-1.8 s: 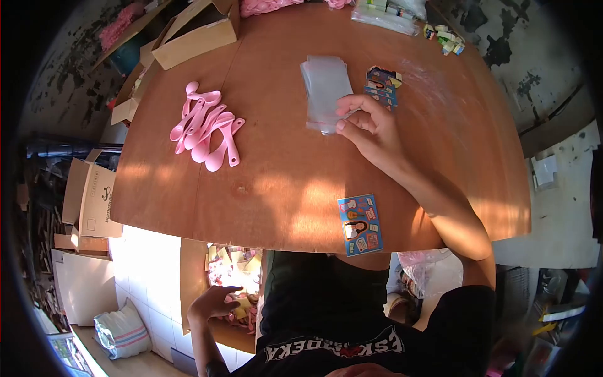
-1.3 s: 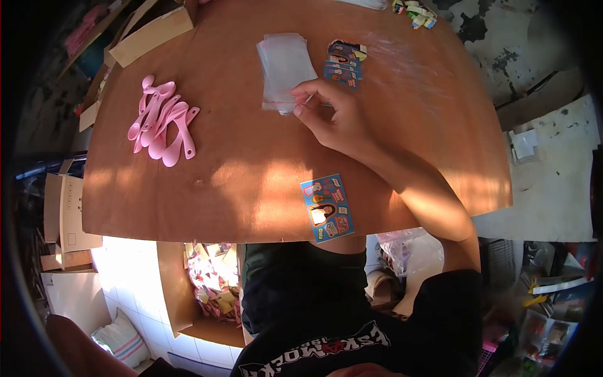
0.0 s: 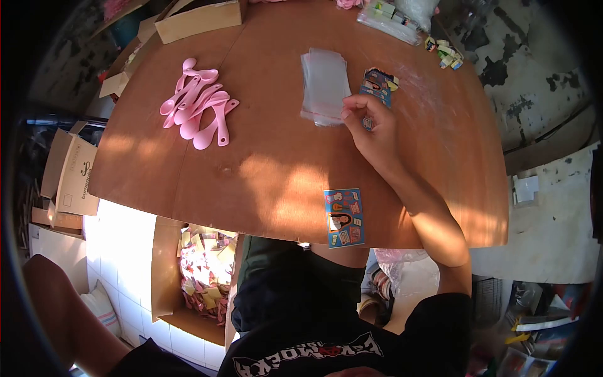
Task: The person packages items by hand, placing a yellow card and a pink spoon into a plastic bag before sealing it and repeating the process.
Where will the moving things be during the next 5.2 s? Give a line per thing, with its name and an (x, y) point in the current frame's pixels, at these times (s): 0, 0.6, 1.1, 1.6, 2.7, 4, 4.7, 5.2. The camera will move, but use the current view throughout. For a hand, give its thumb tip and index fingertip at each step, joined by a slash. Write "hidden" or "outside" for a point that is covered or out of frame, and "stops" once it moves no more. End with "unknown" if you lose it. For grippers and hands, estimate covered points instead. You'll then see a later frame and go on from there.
blue printed card with yellow back: (344, 218) (344, 218) (344, 218) (344, 218) (344, 218) (350, 89) (320, 122) (291, 155)
clear plastic bag: (326, 87) (326, 87) (326, 87) (334, 90) (341, 74) (315, 129) (303, 124) (293, 142)
left hand: (313, 370)/(361, 328) outside unknown
right hand: (345, 112)/(346, 103) (354, 103)/(352, 98) (333, 108)/(335, 105) (356, 78)/(357, 76) (370, 59)/(374, 59) (361, 87)/(367, 84) (339, 105)/(340, 97) (314, 142)/(311, 126)

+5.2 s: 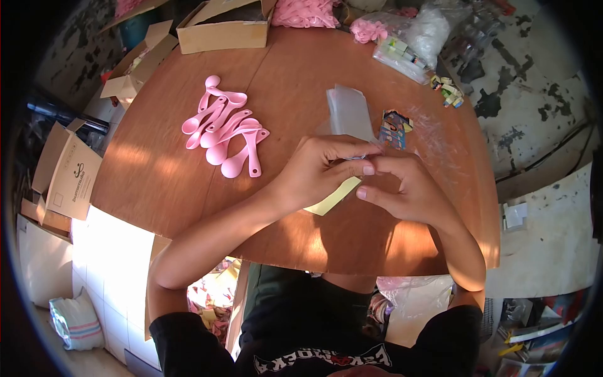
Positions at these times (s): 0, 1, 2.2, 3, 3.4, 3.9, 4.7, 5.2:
blue printed card with yellow back: (334, 195) (318, 232) (335, 212) (333, 228) (333, 228) (321, 240) (323, 239) (318, 237)
clear plastic bag: (339, 185) (342, 220) (354, 194) (351, 212) (349, 214) (340, 227) (353, 222) (349, 221)
pink plastic spoon: (252, 149) (253, 155) (420, 152) (397, 169) (376, 182) (363, 206) (374, 216) (365, 209)
left hand: (369, 166)/(378, 145) (352, 238)/(360, 227) (372, 203)/(373, 186) (379, 192)/(383, 180) (373, 171)/(379, 183) (380, 191)/(381, 197) (382, 203)/(388, 201) (375, 192)/(382, 182)
right hand: (364, 188)/(362, 173) (263, 141)/(253, 140) (423, 153)/(445, 134) (404, 169)/(426, 145) (385, 175)/(395, 161) (378, 190)/(383, 181) (398, 187)/(401, 184) (392, 183)/(395, 173)

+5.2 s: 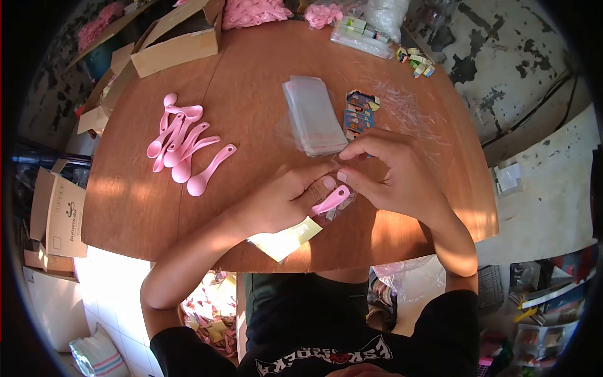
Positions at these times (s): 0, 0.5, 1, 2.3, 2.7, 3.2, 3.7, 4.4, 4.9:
blue printed card with yellow back: (285, 238) (298, 227) (301, 200) (319, 169) (330, 189) (332, 186) (335, 195) (333, 197) (325, 189)
clear plastic bag: (311, 219) (321, 203) (309, 173) (331, 138) (333, 165) (334, 168) (336, 178) (335, 185) (327, 178)
pink plastic spoon: (326, 204) (332, 196) (319, 163) (310, 142) (324, 160) (327, 162) (327, 163) (326, 166) (319, 152)
left hand: (334, 183)/(343, 171) (328, 172)/(347, 162) (290, 130)/(318, 108) (326, 164)/(322, 128) (331, 166)/(336, 143) (321, 151)/(335, 143) (316, 150)/(330, 142) (308, 155)/(327, 158) (325, 171)/(327, 145)
right hand: (351, 171)/(352, 158) (370, 137)/(370, 139) (426, 112)/(426, 103) (352, 115)/(344, 111) (354, 150)/(349, 142) (359, 151)/(353, 146) (364, 152)/(357, 141) (368, 165)/(359, 161) (349, 170)/(349, 149)

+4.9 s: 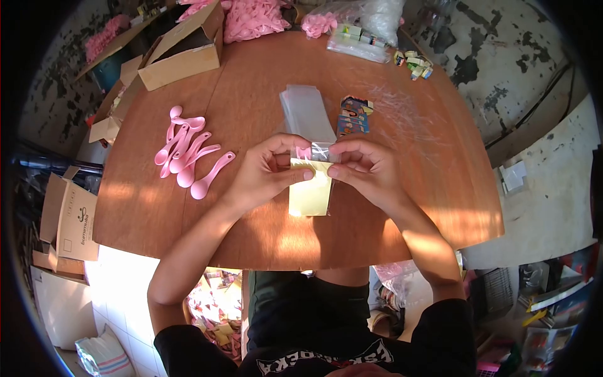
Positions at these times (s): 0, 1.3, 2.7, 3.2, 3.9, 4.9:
blue printed card with yellow back: (351, 128) (351, 128) (339, 194) (328, 266) (361, 210) (281, 130)
clear plastic bag: (307, 115) (307, 115) (265, 147) (262, 147) (271, 154) (260, 165)
left hand: (310, 173)/(311, 148) (231, 305)/(218, 289) (255, 134)/(261, 131) (254, 140)/(264, 134) (266, 149)/(272, 141) (273, 154)/(261, 114)
right hand: (332, 171)/(331, 151) (304, 167)/(302, 150) (350, 261)/(348, 217) (346, 291)/(330, 270) (358, 215)/(361, 198) (298, 117)/(304, 101)

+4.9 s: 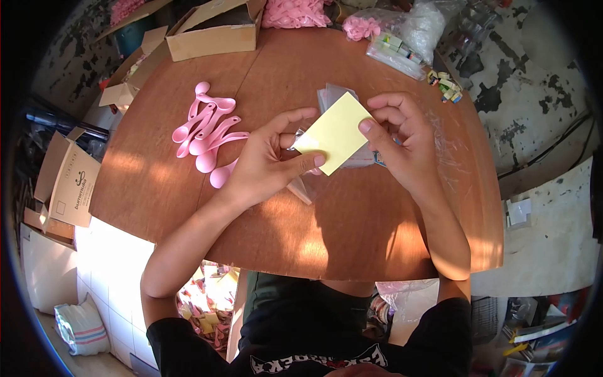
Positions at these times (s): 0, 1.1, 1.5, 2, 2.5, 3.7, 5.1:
blue printed card with yellow back: (334, 133) (307, 229) (295, 269) (260, 269) (286, 266) (336, 267) (342, 276)
clear plastic bag: (301, 165) (334, 158) (297, 233) (255, 239) (287, 234) (337, 243) (355, 257)
pink plastic spoon: (226, 172) (226, 172) (226, 172) (235, 169) (368, 159) (352, 234) (361, 258)
left hand: (323, 158)/(313, 111) (361, 170)/(375, 109) (314, 244)/(281, 174) (271, 237)/(233, 189) (303, 236)/(273, 181) (334, 219)/(349, 208) (355, 256)/(365, 228)
right hand: (361, 125)/(368, 110) (352, 188)/(340, 172) (337, 238)/(312, 227) (262, 160)/(254, 149) (372, 125)/(369, 114) (357, 208)/(361, 192) (381, 229)/(383, 226)

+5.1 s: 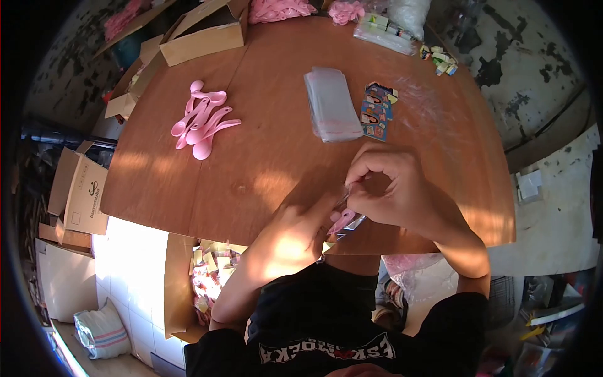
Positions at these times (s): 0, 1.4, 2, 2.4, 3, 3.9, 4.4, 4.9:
blue printed card with yellow back: (322, 241) (324, 178) (334, 178) (337, 175) (331, 171) hidden hidden hidden
clear plastic bag: (339, 224) (326, 150) (336, 164) (339, 165) (332, 162) hidden hidden hidden
pink plastic spoon: (341, 222) (337, 160) (348, 149) (349, 145) (346, 142) hidden hidden hidden
left hand: (336, 221)/(345, 192) (341, 168)/(326, 111) (326, 133)/(332, 129) (319, 138)/(329, 131) (328, 147)/(329, 126) (292, 315)/(309, 292) (312, 133)/(321, 116) (314, 130)/(321, 109)
right hand: (359, 191)/(358, 186) (338, 130)/(333, 122) (358, 140)/(350, 136) (364, 143)/(356, 139) (354, 155)/(350, 140) (340, 144)/(342, 120) (340, 147)/(344, 122) (346, 141)/(348, 112)

